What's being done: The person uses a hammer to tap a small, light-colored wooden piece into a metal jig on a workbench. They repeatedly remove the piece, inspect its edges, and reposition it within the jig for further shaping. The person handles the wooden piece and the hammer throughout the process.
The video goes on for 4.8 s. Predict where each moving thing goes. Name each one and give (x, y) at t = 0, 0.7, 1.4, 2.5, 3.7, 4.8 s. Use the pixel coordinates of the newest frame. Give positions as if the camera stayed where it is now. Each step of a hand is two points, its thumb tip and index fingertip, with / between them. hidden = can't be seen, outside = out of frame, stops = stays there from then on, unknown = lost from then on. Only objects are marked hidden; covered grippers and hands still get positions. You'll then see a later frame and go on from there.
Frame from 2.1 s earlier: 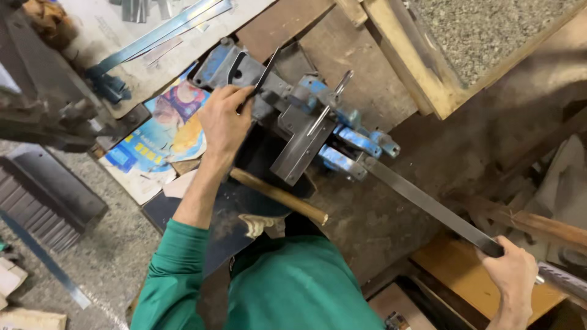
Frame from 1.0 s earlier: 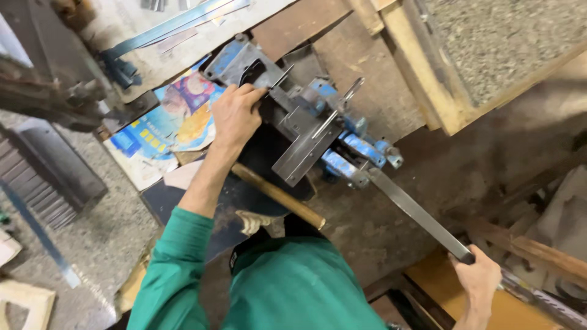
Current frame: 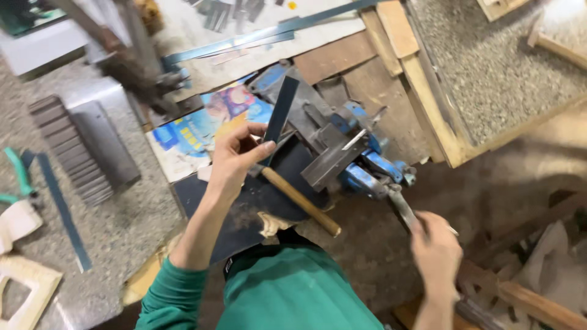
bent blue steel strip: (279, 119) (135, 213) (157, 211) (160, 207) (172, 192) (228, 218)
small pale wooden template block: (205, 172) (241, 179) (231, 185) (219, 198) (217, 199) (256, 194)
long steel bender lever: (417, 229) (437, 232) stops
left hand: (271, 142)/(270, 133) (110, 214)/(124, 205) (133, 206)/(145, 204) (148, 214)/(161, 208) (174, 217)/(178, 181) (208, 226)/(200, 209)
right hand: (417, 223)/(421, 215) (238, 195)/(221, 175) (202, 212)/(219, 166) (180, 241)/(191, 194) (184, 243)/(182, 188) (260, 217)/(246, 188)

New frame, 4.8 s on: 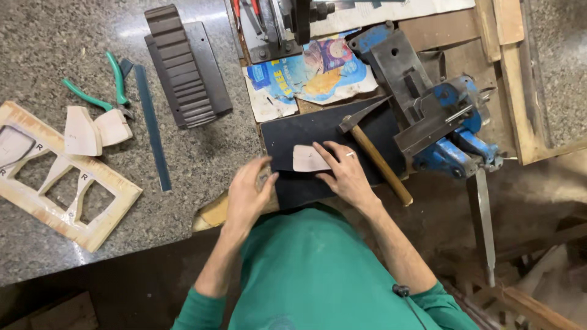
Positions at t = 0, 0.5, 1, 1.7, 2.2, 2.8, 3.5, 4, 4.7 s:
left hand: (275, 176)/(268, 159) (293, 177)/(292, 135) (294, 174)/(295, 142) (283, 171)/(288, 162) (280, 174)/(292, 165) (280, 178)/(290, 169) (279, 183)/(290, 174) stops
right hand: (320, 178)/(316, 146) (323, 176)/(318, 148) (332, 165)/(307, 152) (328, 167)/(311, 152) (329, 166)/(311, 153) (329, 170)/(323, 160) (328, 171)/(326, 166) (320, 175)/(316, 168) (325, 164)/(321, 157)

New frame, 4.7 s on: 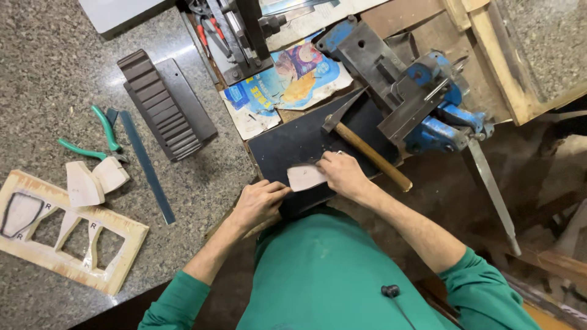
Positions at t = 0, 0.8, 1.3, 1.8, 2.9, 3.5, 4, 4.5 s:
bent blue steel strip: (304, 190) (304, 209) (314, 223) (289, 143) (372, 41) (365, 35) (356, 39) (353, 38)
small pale wooden template block: (305, 177) (304, 197) (325, 232) (287, 184) (272, 167) stops
long steel bender lever: (494, 196) (494, 196) (494, 196) (494, 196) (472, 210) (452, 200) (447, 205) (450, 199)
left hand: (279, 201)/(289, 190) (275, 215)/(283, 206) (287, 246)/(293, 242) (277, 173)/(277, 162) (364, 67)/(367, 59) (361, 63)/(366, 56) (361, 65)/(365, 58) (357, 65)/(361, 59)
right hand: (322, 171)/(316, 165) (342, 220)/(330, 201) (343, 218)/(341, 213) (331, 135)/(328, 127) (512, 245)/(522, 244) (491, 236)/(501, 232) (479, 241)/(491, 232) (481, 234)/(490, 230)

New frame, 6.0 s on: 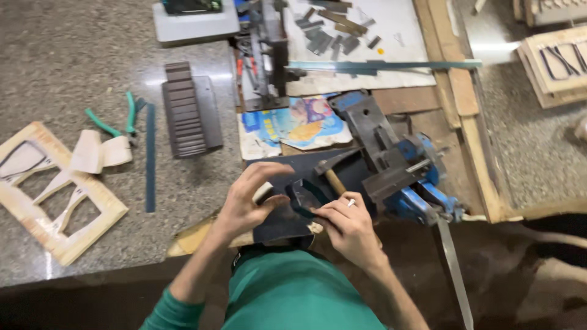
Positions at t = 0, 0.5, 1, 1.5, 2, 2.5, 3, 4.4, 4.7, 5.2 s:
bent blue steel strip: (304, 196) (215, 194) (237, 192) (248, 177) (256, 169) (262, 174) (265, 176) (275, 179) (274, 182) (283, 179)
small pale wooden template block: (262, 192) (259, 195) (298, 193) (263, 178) (265, 184) (276, 184) (278, 189) (285, 203) (286, 204) (291, 200)
left hand: (285, 203)/(289, 177) (188, 189)/(204, 175) (213, 186)/(226, 181) (239, 177)/(248, 169) (245, 182)/(252, 181) (251, 188)/(259, 188) (254, 193)/(261, 193) (261, 195)/(269, 187) (265, 193)/(269, 185) (273, 199)/(283, 189)
right hand: (319, 221)/(316, 212) (275, 195)/(263, 176) (287, 195)/(304, 173) (256, 191)/(268, 149) (256, 204)/(268, 160) (263, 204)/(280, 167) (266, 210)/(280, 170) (266, 219)/(289, 175) (269, 214)/(287, 177) (274, 208)/(295, 175)

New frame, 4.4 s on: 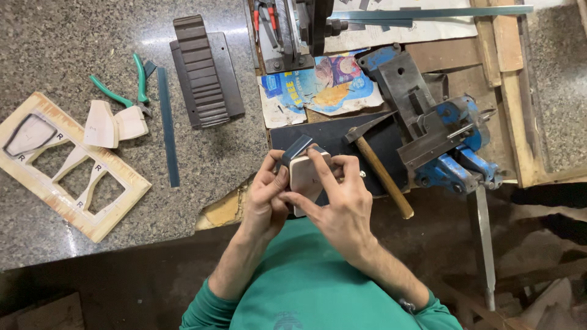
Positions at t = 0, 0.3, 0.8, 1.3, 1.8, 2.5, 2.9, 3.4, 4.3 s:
bent blue steel strip: (294, 152) (293, 155) (301, 152) (302, 144) (287, 142) (383, 81) (396, 83) (390, 84) (395, 76)
small pale wooden template block: (306, 180) (307, 180) (312, 176) (315, 166) (331, 165) (309, 176) stops
long steel bender lever: (483, 246) (483, 246) (483, 246) (483, 246) (483, 246) (461, 240) (461, 269) (445, 264) (449, 265)
left hand: (280, 171)/(287, 161) (284, 168)/(287, 159) (291, 174)/(300, 162) (290, 162)/(293, 156) (285, 148)/(287, 148) (375, 103)/(380, 89) (390, 99)/(398, 93) (383, 102)/(393, 97) (372, 95)/(390, 93)
right hand: (287, 198)/(314, 150) (289, 193)/(311, 151) (295, 186)/(319, 150) (301, 174)/(328, 141) (322, 165)/(340, 137) (454, 266)/(467, 272) (487, 317)/(497, 321) (466, 307)/(476, 304) (466, 308)/(478, 306)

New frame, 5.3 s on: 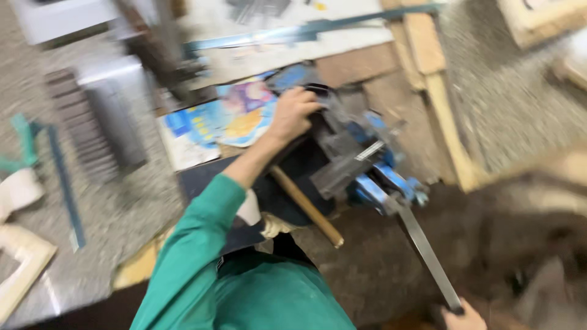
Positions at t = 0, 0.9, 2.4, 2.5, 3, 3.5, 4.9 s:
bent blue steel strip: (316, 92) (277, 116) (153, 205) (155, 208) (170, 208) (176, 199) (209, 200)
small pale wooden template block: (249, 208) (249, 208) (175, 219) (179, 221) (198, 215) (208, 218) (237, 223)
long steel bender lever: (429, 258) (423, 234) (348, 308) stops
left hand: (307, 117)/(318, 109) (272, 129)/(271, 116) (135, 228)/(152, 221) (136, 231)/(152, 224) (152, 229)/(171, 226) (159, 219)/(182, 196) (206, 248)/(190, 201)
right hand: (436, 285)/(447, 278) (431, 265)/(438, 257) (157, 249)/(136, 219) (161, 249)/(140, 220) (179, 249)/(172, 214) (185, 251)/(179, 203) (214, 279)/(251, 187)

